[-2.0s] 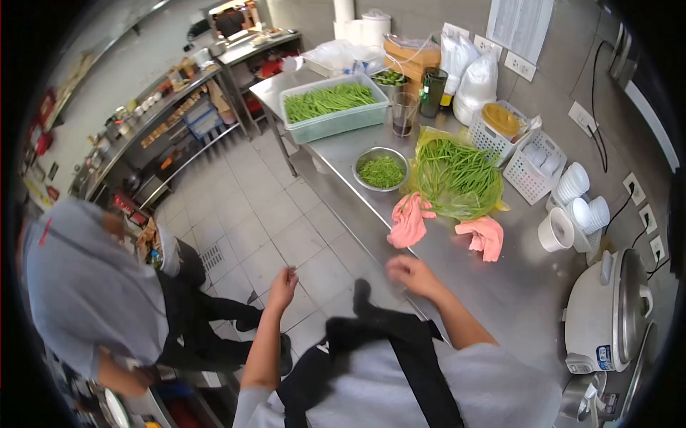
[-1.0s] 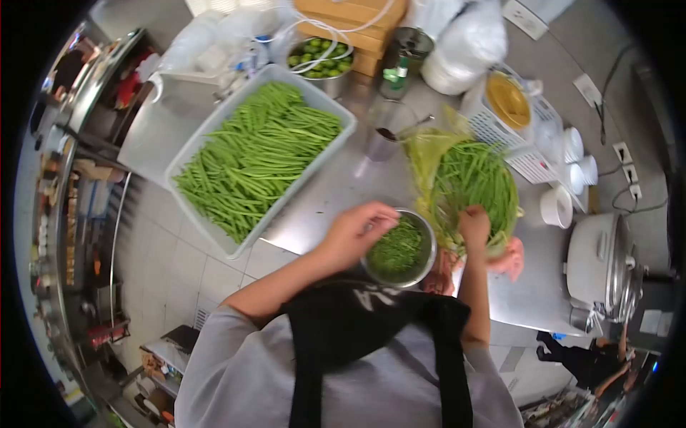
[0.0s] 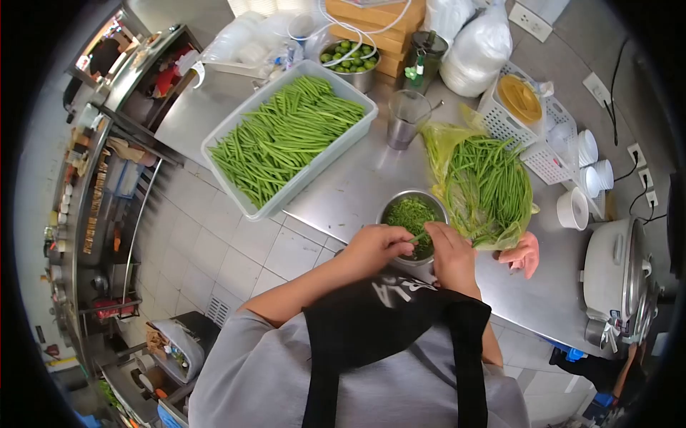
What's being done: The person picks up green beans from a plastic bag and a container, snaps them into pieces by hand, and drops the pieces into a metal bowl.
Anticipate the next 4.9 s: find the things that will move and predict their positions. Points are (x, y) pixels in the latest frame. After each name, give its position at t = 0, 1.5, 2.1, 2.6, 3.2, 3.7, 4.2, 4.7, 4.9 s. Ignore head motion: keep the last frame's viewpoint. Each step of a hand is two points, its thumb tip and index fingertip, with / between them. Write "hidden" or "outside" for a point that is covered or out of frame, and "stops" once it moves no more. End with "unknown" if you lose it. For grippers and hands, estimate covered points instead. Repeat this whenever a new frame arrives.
small bunch of green beans: (416, 239) (404, 225) (420, 227) (408, 209) (413, 225) (412, 226) (421, 231) (416, 227) (408, 211)
left hand: (410, 249)/(412, 244) (416, 221)/(421, 221) (417, 239)/(417, 233) (413, 205)/(411, 203) (419, 226)/(420, 224) (419, 222)/(426, 228) (418, 240)/(424, 239) (420, 231)/(423, 231) (413, 207)/(418, 205)
right hand: (440, 245)/(431, 225) (465, 231)/(468, 228) (450, 228)/(447, 215) (429, 230)/(428, 229) (453, 235)/(455, 239) (461, 239)/(463, 235) (447, 238)/(444, 218) (445, 221)/(446, 213) (426, 230)/(427, 222)

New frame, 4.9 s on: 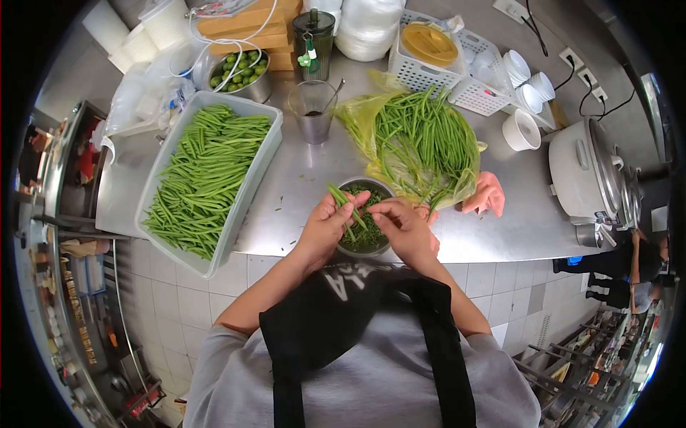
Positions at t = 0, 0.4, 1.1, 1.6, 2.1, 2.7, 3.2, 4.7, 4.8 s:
small bunch of green beans: (347, 209) (357, 214) (352, 221) (345, 211) (369, 237) hidden hidden hidden hidden
left hand: (350, 203)/(355, 199) (360, 214)/(364, 207) (357, 207)/(364, 210) (343, 196)/(353, 188) (354, 240)/(373, 232) (190, 244)/(195, 218) (243, 218)/(247, 192) (368, 222)/(379, 230) (372, 227)/(382, 236)
right hand: (374, 220)/(372, 211) (367, 217)/(366, 215) (416, 180)/(418, 177) (364, 213)/(360, 206) (368, 210)/(366, 200) (399, 200)/(397, 196) (427, 190)/(445, 184) (383, 204)/(382, 196) (379, 208)/(376, 198)

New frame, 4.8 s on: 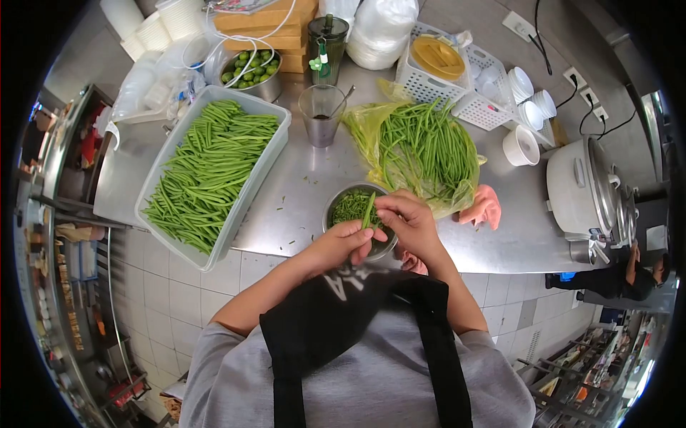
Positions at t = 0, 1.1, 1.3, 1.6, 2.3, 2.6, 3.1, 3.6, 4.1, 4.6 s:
a few green beans: (367, 216) (372, 217) (356, 210) (332, 191) (331, 197) (334, 197) (338, 198) (343, 200) hidden hidden
left hand: (373, 230)/(381, 240) (373, 226)/(383, 239) (364, 211)/(377, 216) (350, 190)/(354, 182) (337, 187)/(342, 185) (348, 194)/(349, 189) (352, 198)/(355, 193) (353, 203)/(350, 198) (198, 197)/(210, 189) (186, 240)/(196, 218)
right hand: (380, 213)/(378, 203) (386, 203)/(380, 198) (403, 188)/(394, 189) (374, 219)/(372, 215) (385, 213)/(384, 205) (370, 218)/(369, 208) (367, 214)/(367, 211) (366, 221)/(365, 220) (379, 220)/(380, 218) (421, 168)/(430, 159)

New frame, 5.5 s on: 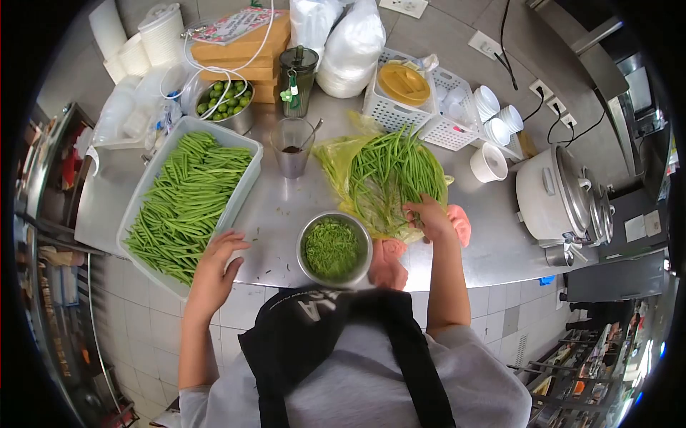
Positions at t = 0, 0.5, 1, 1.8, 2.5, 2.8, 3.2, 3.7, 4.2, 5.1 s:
thick bunch of green beans: hidden (392, 214) (322, 236) (329, 257) (331, 256) stops
left hand: (239, 262)/(245, 246) (345, 233)/(353, 222) (324, 214)/(332, 218) (341, 264)/(343, 249) (344, 268)/(343, 250) (344, 269)/(344, 253) (345, 269)/(345, 253) (346, 270)/(345, 251) (344, 268)/(342, 254) (343, 268)/(336, 258)
right hand: (408, 205)/(408, 197) (387, 229)/(379, 207) (332, 261)/(330, 241) (357, 258)/(347, 246) (362, 251)/(354, 242) (357, 249)/(359, 235) (361, 242)/(358, 231) (358, 253)/(349, 238) (367, 234)/(365, 227) (362, 244)/(357, 235)

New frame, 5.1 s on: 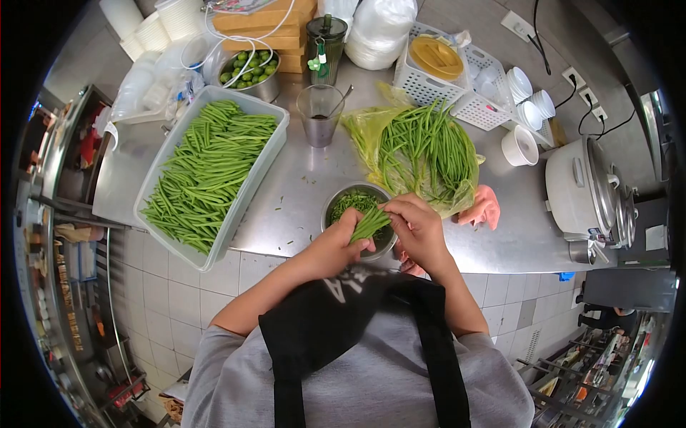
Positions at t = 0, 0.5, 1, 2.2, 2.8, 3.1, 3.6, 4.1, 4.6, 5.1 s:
left hand: (369, 241)/(363, 230) (367, 240)/(362, 228) (367, 241)/(364, 227) (344, 236)/(355, 218) (351, 236)/(354, 228) unknown
right hand: (391, 216)/(387, 206) (393, 215)/(388, 203) (398, 218)/(394, 211) (393, 220)/(386, 209) (387, 220)/(387, 212) (386, 223)/(384, 214) (394, 216)/(393, 209) (403, 214)/(399, 204) (385, 230)/(384, 223) (386, 230)/(388, 220)

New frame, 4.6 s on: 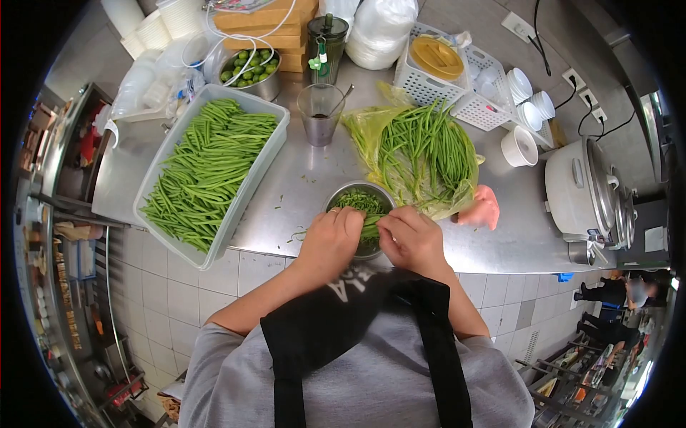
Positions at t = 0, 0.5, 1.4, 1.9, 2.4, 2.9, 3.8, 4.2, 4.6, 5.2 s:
thick bunch of green beans: (358, 228) (358, 229) (358, 227) (359, 226) (355, 222) (330, 200) (336, 207) (315, 200) (327, 206) (332, 207)
left hand: (352, 230)/(358, 217) (352, 230)/(359, 218) (347, 235)/(351, 212) (352, 234)/(353, 212) (360, 233)/(357, 214) (336, 186)/(340, 180) (343, 199)/(335, 190) (318, 183)/(314, 178) (330, 190)/(325, 185) (337, 192)/(328, 186)
right hand: (385, 229)/(384, 222) (386, 229)/(388, 219) (380, 229)/(380, 216) (378, 231)/(380, 218) (396, 211)/(398, 207) (385, 214)/(382, 210) (376, 218)/(371, 217) (379, 219)/(382, 209) (371, 219)/(368, 212) (367, 223)/(370, 209)

